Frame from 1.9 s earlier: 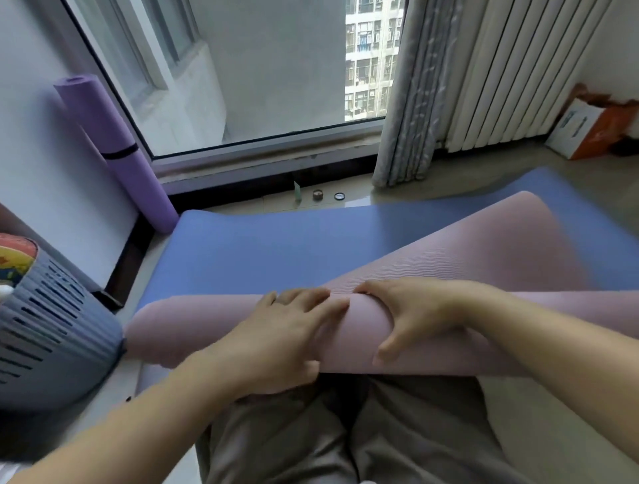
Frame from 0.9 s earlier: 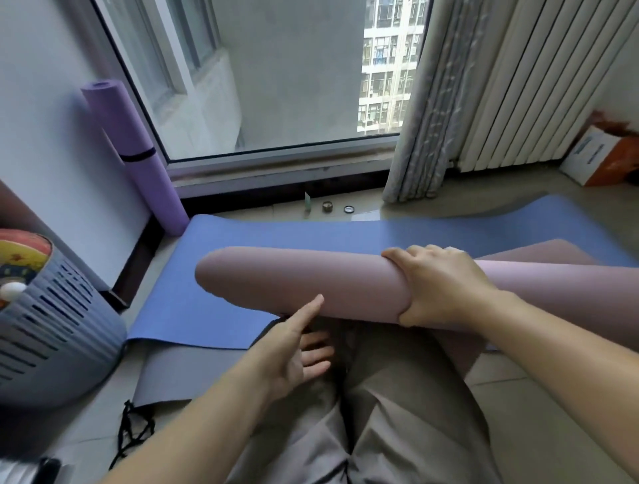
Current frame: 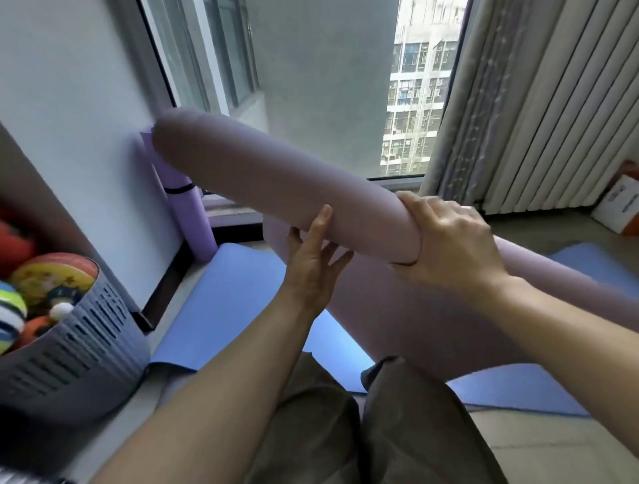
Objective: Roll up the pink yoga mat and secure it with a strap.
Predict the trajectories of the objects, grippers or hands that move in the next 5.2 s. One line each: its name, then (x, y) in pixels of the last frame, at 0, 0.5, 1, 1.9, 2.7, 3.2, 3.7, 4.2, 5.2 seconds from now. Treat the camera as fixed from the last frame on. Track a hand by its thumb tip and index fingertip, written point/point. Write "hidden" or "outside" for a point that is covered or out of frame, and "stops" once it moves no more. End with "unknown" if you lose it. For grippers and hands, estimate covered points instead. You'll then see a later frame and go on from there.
pink yoga mat: (384, 239) (370, 216) (392, 353) (380, 434) (375, 426) (379, 452) (376, 422) (374, 476) (362, 410)
left hand: (331, 209)/(315, 202) (301, 198)/(302, 193) (305, 330)/(246, 327) (356, 464)/(365, 392) (343, 462)/(389, 357) outside/(374, 389) (348, 459)/(366, 362) outside/(379, 434) (341, 455)/(353, 350)
right hand: (391, 267)/(402, 199) (374, 247)/(376, 173) (382, 385)/(371, 319) outside/(371, 379) (420, 470)/(377, 374) outside/(363, 390) (390, 471)/(349, 371) outside/(363, 429) (387, 471)/(348, 351)

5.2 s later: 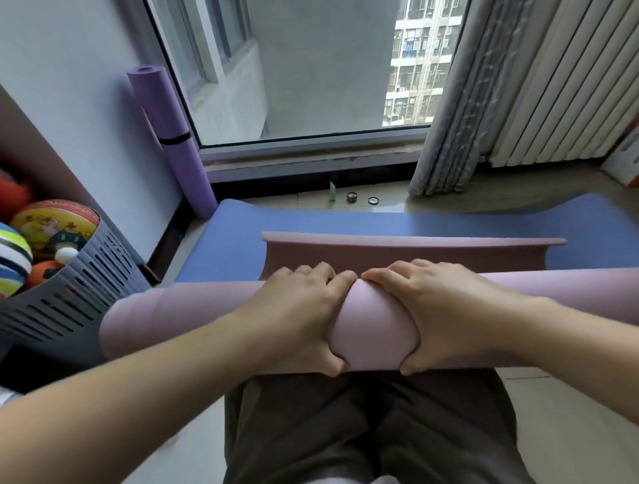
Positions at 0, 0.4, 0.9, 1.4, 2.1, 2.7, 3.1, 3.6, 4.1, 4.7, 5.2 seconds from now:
pink yoga mat: (371, 321) (376, 368) (376, 336) (379, 304) (379, 377) (381, 350) (379, 343) (375, 325) (376, 327) (424, 310) (439, 230)
left hand: (351, 360)/(362, 269) (354, 411)/(370, 325) (356, 325)/(378, 290) (353, 339)/(373, 256) (358, 414)/(377, 313) (351, 361)/(347, 273) (351, 344)/(338, 246) (348, 325)/(360, 238) (348, 297)/(347, 284) (396, 343)/(397, 267) (426, 236)/(410, 177)
right hand: (395, 371)/(357, 270) (412, 418)/(375, 330) (391, 343)/(358, 290) (405, 356)/(384, 274) (388, 392)/(379, 310) (384, 312)/(380, 285) (379, 282)/(394, 265) (407, 268)/(403, 272) (390, 318)/(385, 288) (534, 301)/(579, 318) (477, 195)/(498, 213)

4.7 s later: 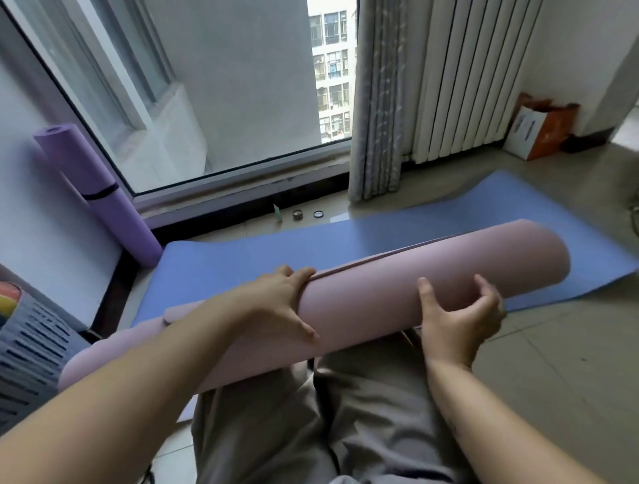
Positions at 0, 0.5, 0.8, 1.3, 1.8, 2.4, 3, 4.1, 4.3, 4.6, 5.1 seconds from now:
pink yoga mat: (344, 304) (340, 231) (306, 134) (288, 205) (285, 209) (268, 210) (276, 193) (282, 227) (277, 219) stops
left hand: (320, 339)/(318, 271) (321, 238)/(309, 190) (272, 189)/(255, 120) (282, 247)/(262, 219) (263, 231)/(262, 204) (257, 139)/(259, 131) (253, 69)/(259, 114) (271, 188)/(268, 199) (262, 167)/(268, 185) (248, 158)/(262, 185) (251, 156)/(266, 189)
right hand: (427, 274)/(469, 279) (361, 195)/(390, 206) (282, 152)/(340, 128) (274, 244)/(311, 193) (281, 199)/(312, 169) (276, 149)/(265, 134) (278, 122)/(272, 124) (272, 180)/(281, 190) (263, 162)/(275, 181) (265, 155)/(264, 173) (275, 201)/(266, 167)

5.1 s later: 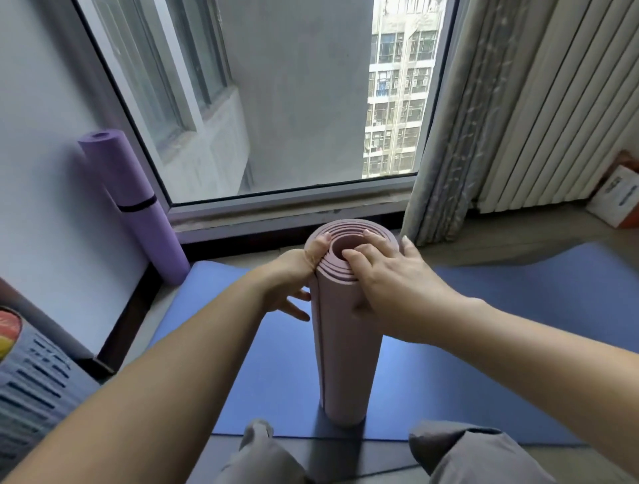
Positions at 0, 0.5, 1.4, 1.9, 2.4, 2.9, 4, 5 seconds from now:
pink yoga mat: (347, 324) (348, 341) (404, 327) (293, 370) (243, 392) (241, 404) (250, 373) outside
black elastic strap loop: hidden hidden hidden hidden outside outside (115, 424) outside
left hand: (327, 232)/(336, 272) (342, 273)/(339, 298) (350, 352)/(368, 368) (163, 395)/(170, 390) outside outside (108, 407)/(123, 397) outside/(208, 471)
right hand: (351, 304)/(344, 248) (369, 323)/(348, 286) (384, 375)/(362, 350) (246, 412)/(231, 409) (203, 439)/(201, 440) (201, 457)/(203, 456) (219, 354)/(203, 339) outside/(187, 482)

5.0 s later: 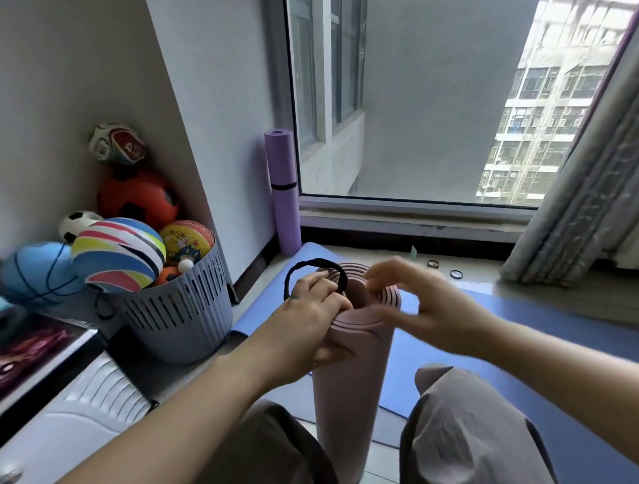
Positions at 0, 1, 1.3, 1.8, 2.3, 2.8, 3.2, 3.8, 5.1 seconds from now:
pink yoga mat: (351, 369) (356, 383) (356, 391) (363, 378) (358, 375) stops
black elastic strap loop: (315, 274) (344, 292) (349, 297) (357, 297) (348, 276) (343, 296) (341, 305) (346, 302) (331, 283)
left hand: (355, 349)/(356, 300) (323, 350)/(348, 304) (313, 326)/(352, 301) (318, 337)/(347, 312) (308, 234)/(313, 260) (323, 245)/(342, 276) (330, 257)/(336, 272) (324, 264)/(337, 257) (250, 273)/(235, 291)
right hand: (369, 305)/(360, 281) (373, 354)/(332, 298) (355, 372)/(343, 329) (363, 341)/(384, 324) (357, 255)/(376, 270) (359, 267)/(356, 277) (343, 281)/(345, 285) (348, 258)/(367, 284) (408, 246)/(423, 276)

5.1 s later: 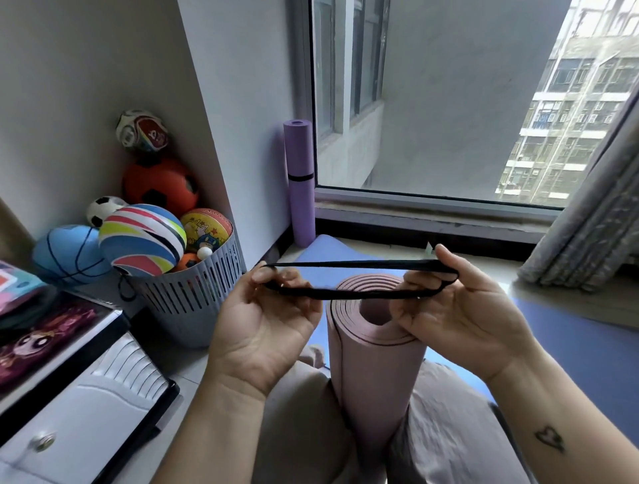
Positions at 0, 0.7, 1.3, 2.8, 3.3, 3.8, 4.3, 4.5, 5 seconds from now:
black elastic strap loop: (359, 279) (381, 288) (355, 261) (373, 316) (378, 312) (372, 313) (371, 336) (375, 346) (381, 381)
left hand: (279, 265)/(264, 282) (329, 269)/(341, 272) (272, 239)/(278, 235) (303, 291)/(291, 304) (339, 279)/(326, 298) (338, 274)/(317, 302) (347, 303)/(344, 304) (340, 322)/(332, 328) (323, 352)/(322, 368)
right hand: (438, 245)/(450, 276) (438, 227)/(442, 258) (427, 243)/(428, 263) (440, 285)/(437, 292) (413, 276)/(411, 289) (399, 269)/(399, 283) (395, 278)/(390, 285) (404, 317)/(403, 313) (447, 350)/(427, 343)

